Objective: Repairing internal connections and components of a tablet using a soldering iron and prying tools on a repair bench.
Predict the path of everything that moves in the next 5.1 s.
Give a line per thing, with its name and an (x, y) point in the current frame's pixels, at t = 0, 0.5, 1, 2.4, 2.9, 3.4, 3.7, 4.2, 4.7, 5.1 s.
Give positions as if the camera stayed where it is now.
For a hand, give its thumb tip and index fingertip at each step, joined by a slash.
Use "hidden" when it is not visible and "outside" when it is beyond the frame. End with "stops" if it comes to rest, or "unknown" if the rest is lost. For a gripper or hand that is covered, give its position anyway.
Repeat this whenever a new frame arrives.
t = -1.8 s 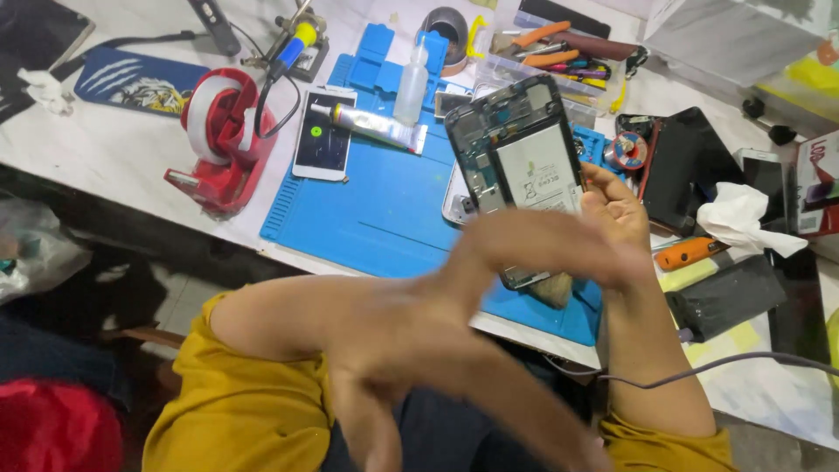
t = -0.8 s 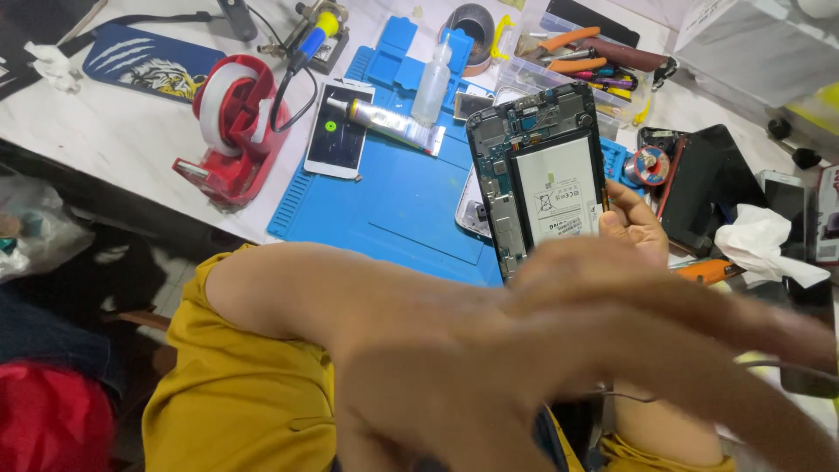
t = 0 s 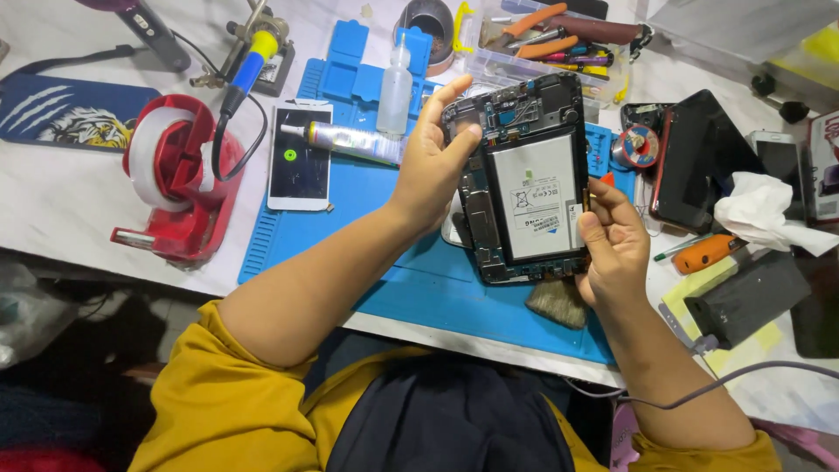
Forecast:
opened tablet with exposed battery: (522, 180) (526, 188) (527, 185) (527, 205) (530, 212) stops
left hand: (477, 129)/(470, 78) (483, 135)/(472, 88) (477, 130)/(468, 83) (519, 163)/(508, 110) (519, 171)/(508, 141) (504, 163)/(508, 137) (518, 172)/(510, 140) (514, 169)/(533, 145) (483, 157)/(522, 148) (486, 156)/(521, 145)
right hand: (584, 213)/(589, 181) (584, 217)/(596, 185) (590, 212)/(598, 183) (559, 244)/(546, 214) (557, 256)/(544, 226) stops

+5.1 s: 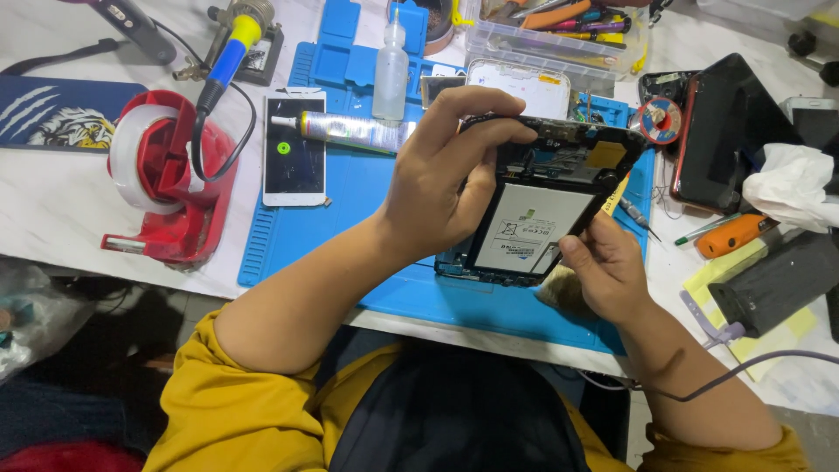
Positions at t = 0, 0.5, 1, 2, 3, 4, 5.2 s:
opened tablet with exposed battery: (535, 203) (534, 209) (539, 207) (539, 204) (534, 187) (455, 106) (497, 152)
left hand: (485, 147)/(523, 133) (480, 160)/(518, 156) (484, 160)/(528, 161) (508, 157)/(527, 142) (507, 146)/(515, 91) (412, 63)/(404, 43) (491, 118)/(488, 115)
right hand: (568, 242)/(556, 210) (565, 245)/(554, 215) (566, 244)/(556, 215) (564, 241)/(556, 212) (562, 232)/(556, 208) (561, 203)/(555, 181) (617, 194)/(614, 183)

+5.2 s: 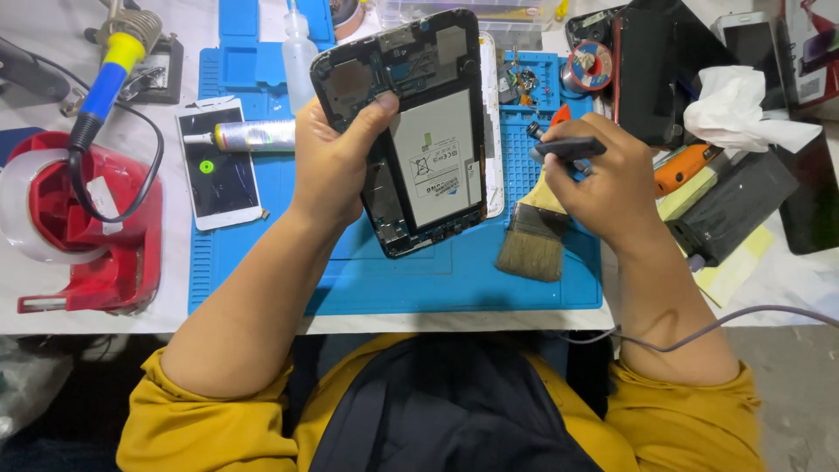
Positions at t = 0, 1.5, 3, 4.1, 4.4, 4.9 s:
opened tablet with exposed battery: (409, 134) (443, 143) (459, 162) (452, 150) (448, 144) (438, 146)
black-handled prying tool: (572, 148) (593, 175) (613, 173) (605, 200) (578, 179) (561, 182)
left hand: (392, 100)/(392, 96) (406, 96)/(430, 107) (406, 143)/(442, 145) (405, 108)/(433, 126) (398, 88)/(426, 103) (389, 90)/(414, 103)
right hand: (550, 152)/(546, 141) (547, 163)/(584, 154) (564, 168)/(575, 155) (550, 183)/(569, 178) (532, 164)/(546, 161) (518, 168)/(528, 166)

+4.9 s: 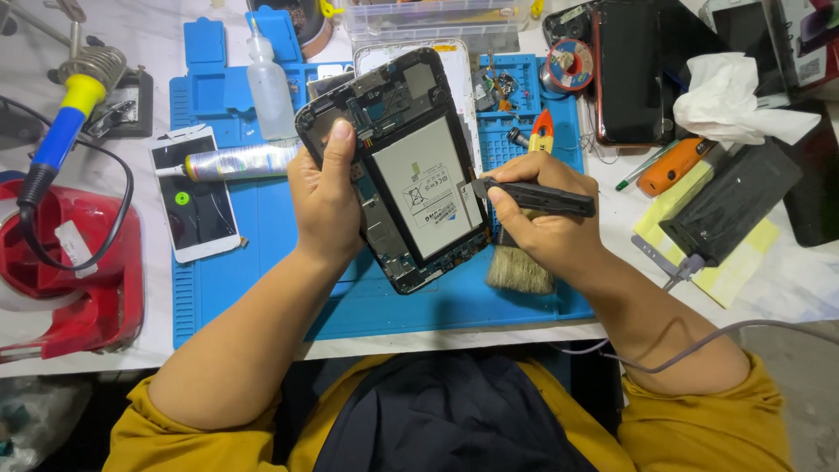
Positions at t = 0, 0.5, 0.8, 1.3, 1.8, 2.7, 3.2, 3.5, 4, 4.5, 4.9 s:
black-handled prying tool: (535, 197) (539, 188) (549, 176) (550, 198) (558, 172) (534, 193) (522, 211) (525, 208) (529, 196) (532, 187) (527, 194)
left hand: (341, 117)/(371, 128) (344, 125)/(378, 132) (345, 129)/(374, 133) (343, 135)/(369, 146) (338, 123)/(364, 135) (326, 118)/(349, 122) (328, 117)/(345, 126) (324, 115)/(349, 133) (325, 120)/(354, 133) (332, 120)/(345, 144) (316, 113)/(340, 113)
right hand: (490, 184)/(500, 181) (494, 185)/(503, 177) (492, 190)/(507, 174) (483, 195)/(487, 181) (490, 196)/(496, 181) (490, 187)/(489, 176) (482, 199)/(482, 194) (485, 199)/(489, 195) (484, 199)/(485, 187) (483, 201)/(491, 193) (481, 205)/(489, 201)

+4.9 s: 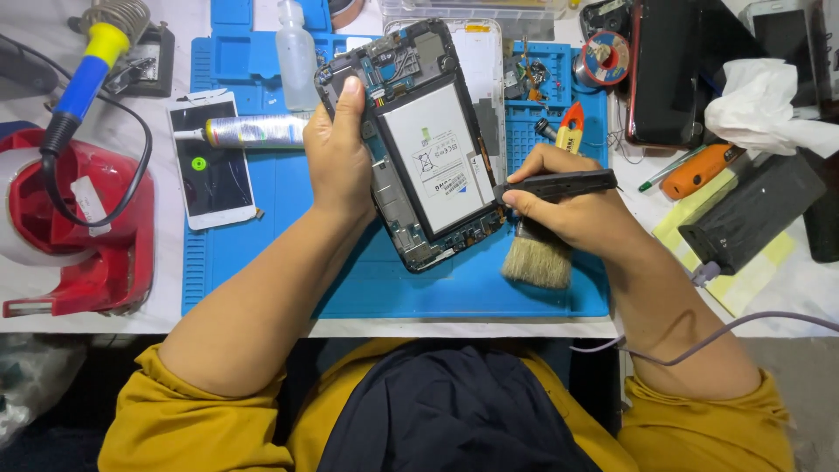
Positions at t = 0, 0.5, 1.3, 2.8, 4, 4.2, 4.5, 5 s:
opened tablet with exposed battery: (416, 146) (398, 125) (401, 130) (392, 131) (417, 147) (420, 128) (407, 133) (438, 164)
black-handled prying tool: (556, 186) (580, 191) (584, 183) (570, 227) (574, 184) (627, 187) (649, 176) (608, 177)
left hand: (351, 85)/(374, 88) (314, 80)/(347, 63) (318, 75)/(348, 59) (306, 84)/(328, 63) (331, 61)/(348, 73) (318, 61)/(336, 70) (325, 65)/(337, 77) (379, 95)/(391, 104)
right hand: (507, 194)/(516, 191) (517, 206)/(529, 192) (522, 187)/(536, 181) (498, 212)/(513, 203) (530, 190)/(531, 192) (579, 174)/(587, 171) (627, 159)/(622, 157) (568, 172)/(574, 157)

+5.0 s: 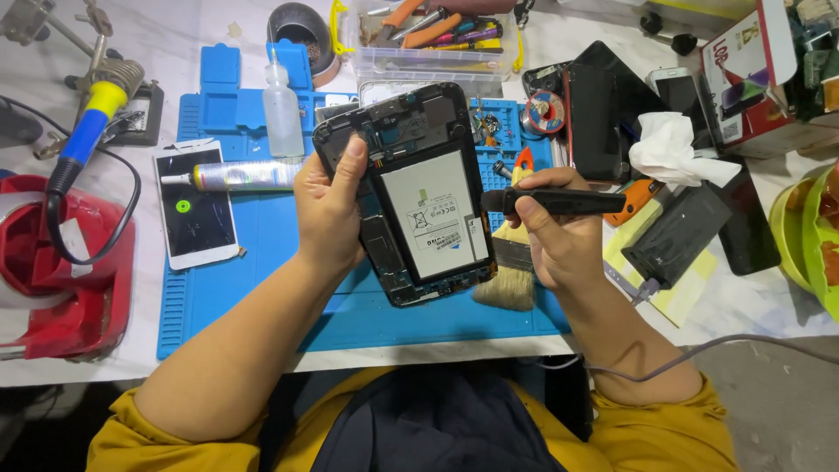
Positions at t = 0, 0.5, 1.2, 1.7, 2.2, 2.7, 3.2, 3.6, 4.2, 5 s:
opened tablet with exposed battery: (410, 194) (414, 196) (420, 216) (415, 200) (414, 200) (410, 199) (410, 197) (435, 206) (450, 183) (468, 195)
black-handled prying tool: (553, 202) (535, 238) (563, 211) (537, 242) (539, 236) (522, 254) (528, 255) (549, 274) (600, 230) (574, 247)
left hand: (359, 137)/(369, 144) (367, 164)/(384, 165) (373, 208)/(388, 204) (375, 179)/(393, 186) (376, 182)/(390, 185) (369, 173)/(385, 176) (373, 175)/(389, 179) (418, 212)/(427, 189) (414, 197)/(410, 131) (429, 205)/(436, 160)
right hand: (521, 199)/(524, 187) (492, 217)/(503, 210) (526, 229)/(529, 217) (491, 225)/(498, 211) (495, 221)/(490, 205) (484, 231)/(481, 214) (488, 232)/(487, 218) (501, 238)/(498, 230) (542, 206)/(570, 201) (559, 235)/(547, 215)

